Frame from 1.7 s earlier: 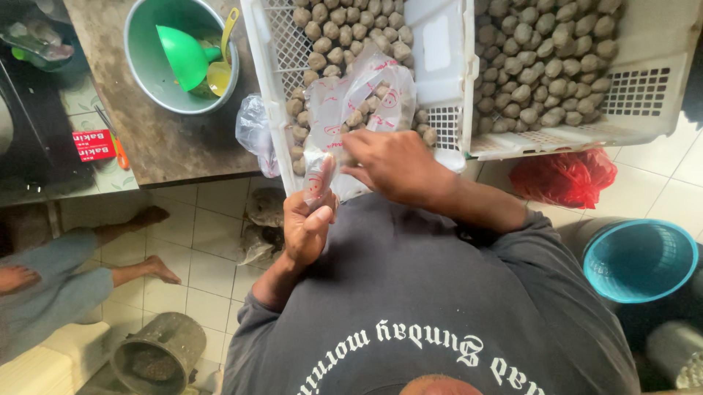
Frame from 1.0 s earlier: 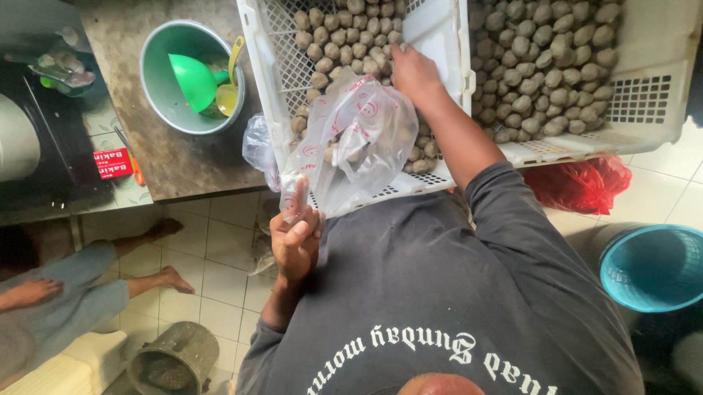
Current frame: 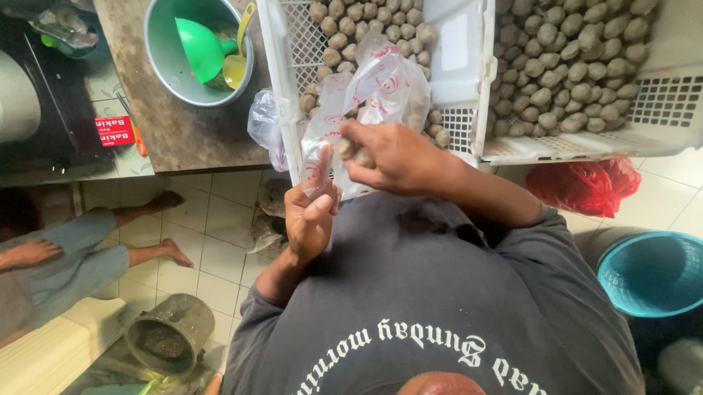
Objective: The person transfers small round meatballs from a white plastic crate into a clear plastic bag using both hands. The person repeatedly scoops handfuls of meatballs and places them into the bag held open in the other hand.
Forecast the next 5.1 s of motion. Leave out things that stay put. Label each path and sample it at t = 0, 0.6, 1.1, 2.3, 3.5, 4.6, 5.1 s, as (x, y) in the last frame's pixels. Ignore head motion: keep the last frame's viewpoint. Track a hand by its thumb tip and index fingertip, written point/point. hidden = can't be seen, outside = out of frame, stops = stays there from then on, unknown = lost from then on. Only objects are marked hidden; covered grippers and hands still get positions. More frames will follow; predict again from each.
clear plastic bag with red print: (368, 104) (368, 110) (369, 124) (357, 110) (371, 128) (363, 107) (366, 107)
handful of grey meatballs: hidden hidden (425, 34) (378, 140) hidden hidden hidden
handful of grey meatballs: hidden hidden hidden hidden hidden (378, 172) (356, 148)
left hand: (322, 202)/(322, 163) (323, 207)/(328, 166) (312, 206)/(316, 157) (321, 195)/(322, 143) (301, 208)/(307, 160) (315, 205)/(318, 153) (317, 204)/(320, 156)
right hand: (351, 163)/(346, 133) (337, 163)/(337, 144) (427, 32)/(427, 15) (383, 139)/(368, 119) (396, 29)/outside (391, 171)/(361, 155) (351, 165)/(339, 129)

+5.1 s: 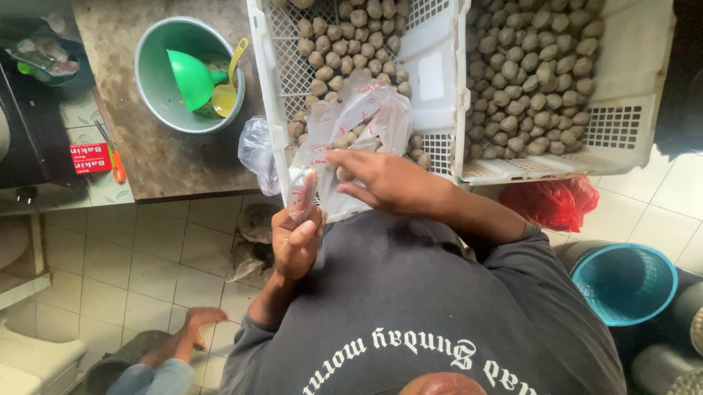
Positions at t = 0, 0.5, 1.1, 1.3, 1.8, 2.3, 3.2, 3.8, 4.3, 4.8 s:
clear plastic bag with red print: (354, 134) (359, 152) (362, 147) (350, 133) (349, 135) (359, 149) (362, 150) (349, 138) (347, 142) (355, 148)
handful of grey meatballs: hidden hidden (384, 23) (367, 180) (338, 170) hidden hidden hidden hidden hidden
handful of grey meatballs: hidden hidden hidden hidden hidden hidden (384, 58) (337, 171) hidden hidden
left hand: (308, 227)/(310, 180) (308, 232)/(312, 183) (311, 230)/(310, 179) (309, 224)/(303, 168) (302, 229)/(300, 175) (297, 231)/(299, 179) (294, 226)/(299, 177) (308, 225)/(308, 176) (300, 227)/(300, 177) (293, 228)/(295, 181)
right hand: (342, 188)/(330, 155) (369, 19)/outside (375, 50)/(371, 23) (357, 193)/(327, 159) (335, 195)/(329, 162) (389, 68)/(376, 50) (378, 68)/(373, 42) (346, 193)/(324, 167) (365, 165)/(357, 153) (383, 69)/(379, 39)

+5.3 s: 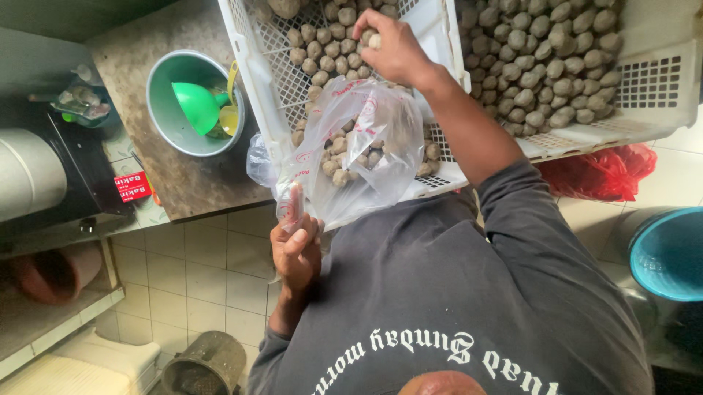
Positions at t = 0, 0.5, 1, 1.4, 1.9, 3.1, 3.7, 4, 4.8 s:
clear plastic bag with red print: (357, 148) (347, 136) (350, 138) (347, 146) (357, 150) stops
handful of grey meatballs: (372, 41) (337, 155) hidden hidden hidden hidden hidden hidden hidden
right hand: (367, 51)/(360, 35) (352, 180)/(319, 164) (345, 195)/(324, 180) (359, 82)/(362, 86) (371, 44)/(352, 21) (382, 146)/(367, 127) (372, 43)/(370, 41) (374, 44)/outside (361, 39)/outside

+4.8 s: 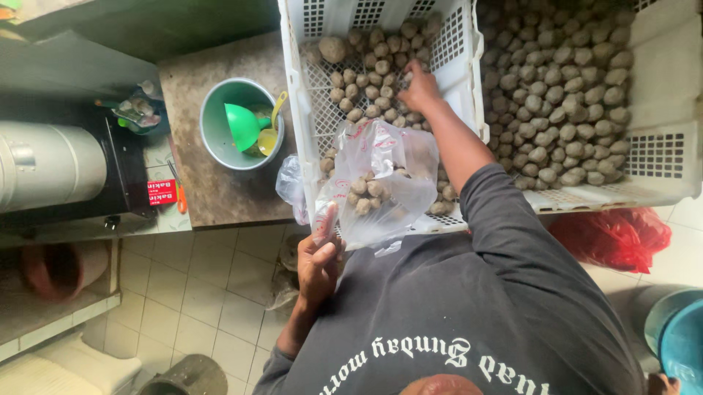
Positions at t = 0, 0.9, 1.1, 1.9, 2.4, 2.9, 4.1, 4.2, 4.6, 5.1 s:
handful of grey meatballs: (405, 79) (369, 200) (368, 192) hidden hidden hidden hidden hidden hidden hidden
left hand: (329, 250)/(334, 208) (342, 234)/(347, 192) (344, 242)/(349, 198) (335, 256)/(339, 214) (328, 256)/(333, 214) (327, 266)/(331, 223) (340, 257)/(343, 210) (339, 256)/(342, 209) (325, 257)/(329, 212) (328, 262)/(331, 216)
right hand: (394, 90)/(402, 59) (377, 219)/(365, 196) (373, 198)/(367, 172) (377, 196)/(383, 165) (394, 206)/(378, 187) (374, 83)/(380, 54) (373, 217)/(380, 189) (365, 230)/(367, 197) (397, 88)/(402, 62) (393, 91)/(401, 72)

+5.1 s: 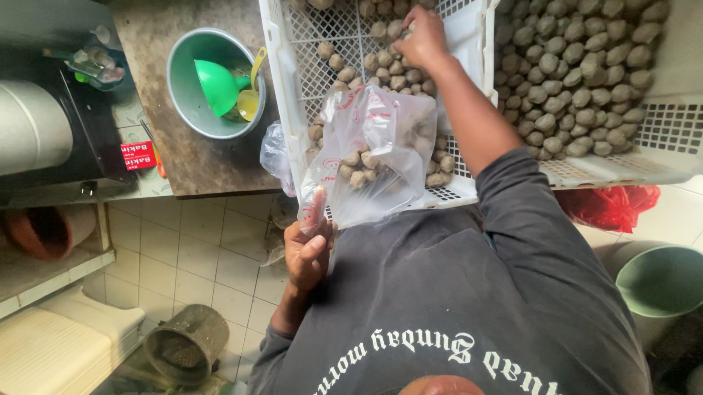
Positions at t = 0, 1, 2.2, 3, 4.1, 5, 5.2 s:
handful of grey meatballs: hidden hidden (413, 24) (357, 170) hidden hidden hidden
left hand: (318, 240)/(320, 189) (335, 248)/(334, 183) (315, 240)/(322, 184) (327, 232)/(338, 178) (318, 229)/(327, 182) (341, 224)/(346, 178) (351, 222)/(363, 192)
right hand: (390, 40)/(400, 15) (367, 166)/(373, 142) (409, 24)/(412, 23) (353, 199)/(354, 172) (395, 47)/(400, 20) (407, 157)/(401, 133) (394, 183)/(387, 160)

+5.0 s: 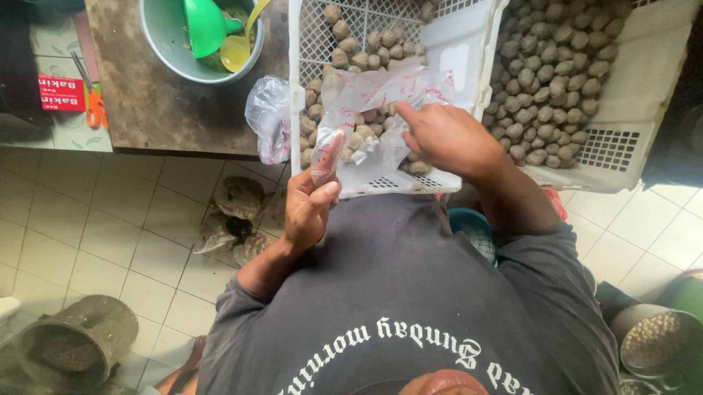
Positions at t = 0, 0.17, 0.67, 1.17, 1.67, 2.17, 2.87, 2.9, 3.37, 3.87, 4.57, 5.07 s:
handful of grey meatballs: hidden hidden hidden hidden hidden (416, 4) (372, 143) (367, 147) hidden hidden hidden hidden
handful of grey meatballs: hidden hidden hidden hidden hidden hidden hidden hidden hidden hidden (393, 20) (413, 32)
left hand: (332, 191)/(341, 147) (341, 192)/(355, 163) (332, 197)/(337, 151) (313, 207)/(315, 163) (305, 182)/(311, 139) (320, 179)/(322, 133) (338, 181)/(345, 139) (339, 182)/(346, 138) (336, 188)/(339, 146) (334, 192)/(336, 152) (327, 199)/(335, 152) (331, 200)/(339, 156)
right hand: (403, 136)/(399, 111) (391, 157)/(388, 133) (395, 124)/(389, 115) outside outside outside (361, 161)/(361, 126) (359, 166)/(361, 131) outside outside (402, 30)/(393, 9) (398, 33)/(400, 17)

